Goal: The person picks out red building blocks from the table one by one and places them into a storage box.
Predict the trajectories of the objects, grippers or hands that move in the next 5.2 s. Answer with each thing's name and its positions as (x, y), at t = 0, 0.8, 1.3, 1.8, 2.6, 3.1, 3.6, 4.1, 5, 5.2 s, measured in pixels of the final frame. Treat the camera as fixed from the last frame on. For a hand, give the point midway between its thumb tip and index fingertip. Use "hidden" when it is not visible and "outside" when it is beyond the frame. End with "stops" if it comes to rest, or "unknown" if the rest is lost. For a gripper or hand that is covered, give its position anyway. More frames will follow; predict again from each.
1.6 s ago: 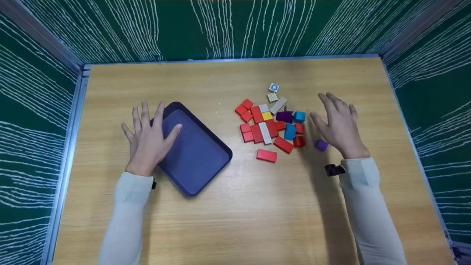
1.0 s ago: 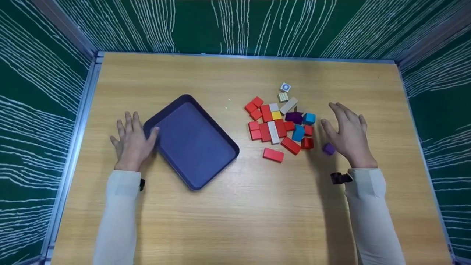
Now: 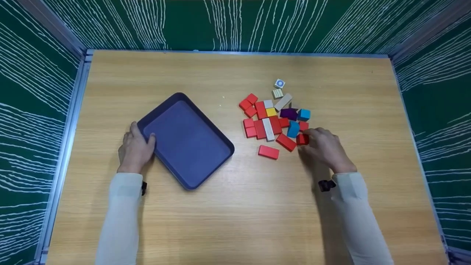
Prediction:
red cube block: (302, 139) (262, 128) (226, 139) (217, 149) stops
long red block: (286, 142) (286, 142) (286, 142) (286, 142) (286, 142) (286, 142) (285, 141) (286, 141) (215, 123) (206, 125)
right hand: (312, 138) (272, 127) (233, 138) (227, 148) (238, 141) (296, 133) (298, 141) (298, 141) (227, 123) (218, 124)

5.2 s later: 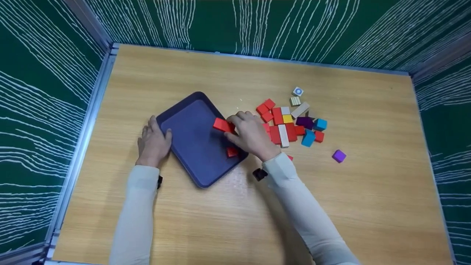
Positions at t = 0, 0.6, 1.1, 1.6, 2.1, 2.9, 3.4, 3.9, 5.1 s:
long red block: (224, 126) (215, 139) stops
red cube block: (266, 127) (266, 127) (266, 127) (266, 127) (266, 127) (262, 127) (247, 118) (215, 118) (209, 128)
right hand: (236, 126) (230, 138) (231, 139) (255, 123) (274, 122) (271, 124) (254, 114) (224, 114) (220, 125)

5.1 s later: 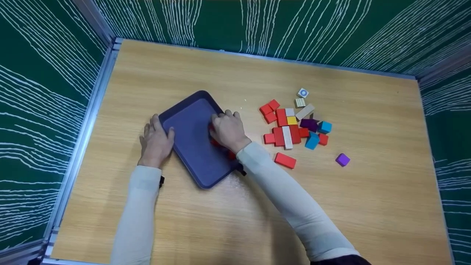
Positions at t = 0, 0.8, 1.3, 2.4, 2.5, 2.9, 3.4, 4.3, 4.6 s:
red cube block: (270, 117) (270, 117) (270, 117) (269, 117) (268, 117) (250, 112) (211, 123) (204, 139) (206, 139)
right hand: (224, 125) (250, 110) (285, 104) (278, 114) (277, 114) (258, 110) (222, 120) (216, 137) (218, 137)

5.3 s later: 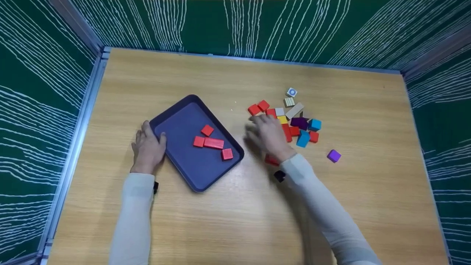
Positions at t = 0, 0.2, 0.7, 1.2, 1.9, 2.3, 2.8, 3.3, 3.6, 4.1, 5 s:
long red block: (267, 137) (267, 137) (270, 136) (270, 136) (219, 146) (207, 159) stops
right hand: (256, 126) (270, 126) (275, 136) (274, 135) (226, 143) (212, 156) (214, 160) (217, 155) (240, 139) (291, 130) (292, 134)

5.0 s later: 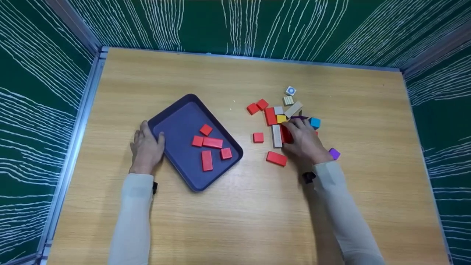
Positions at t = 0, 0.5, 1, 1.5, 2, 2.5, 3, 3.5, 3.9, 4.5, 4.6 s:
long red block: (286, 133) (287, 133) (248, 134) (197, 156) (194, 166) stops
long red block: (277, 158) (277, 158) (277, 158) (277, 158) (277, 158) (277, 158) (277, 159) (277, 159) (276, 159) (251, 147) (239, 142)
right hand: (292, 133) (294, 132) (254, 132) (203, 154) (202, 164) (205, 159) (254, 145) (284, 154) (285, 158) (260, 145) (249, 140)

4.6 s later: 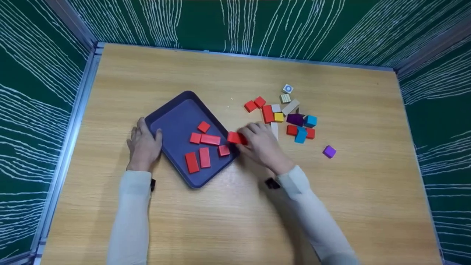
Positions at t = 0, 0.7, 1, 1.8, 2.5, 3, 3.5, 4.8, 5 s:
long red block: (237, 138) (181, 139) (178, 144) (181, 147) stops
long red block: (268, 113) (268, 113) (268, 113) (268, 113) (268, 113) (267, 115) (266, 115) (189, 118) (188, 124)
right hand: (246, 137) (192, 137) (189, 141) (198, 134) (266, 109) (272, 115) (271, 114) (196, 117) (196, 119)

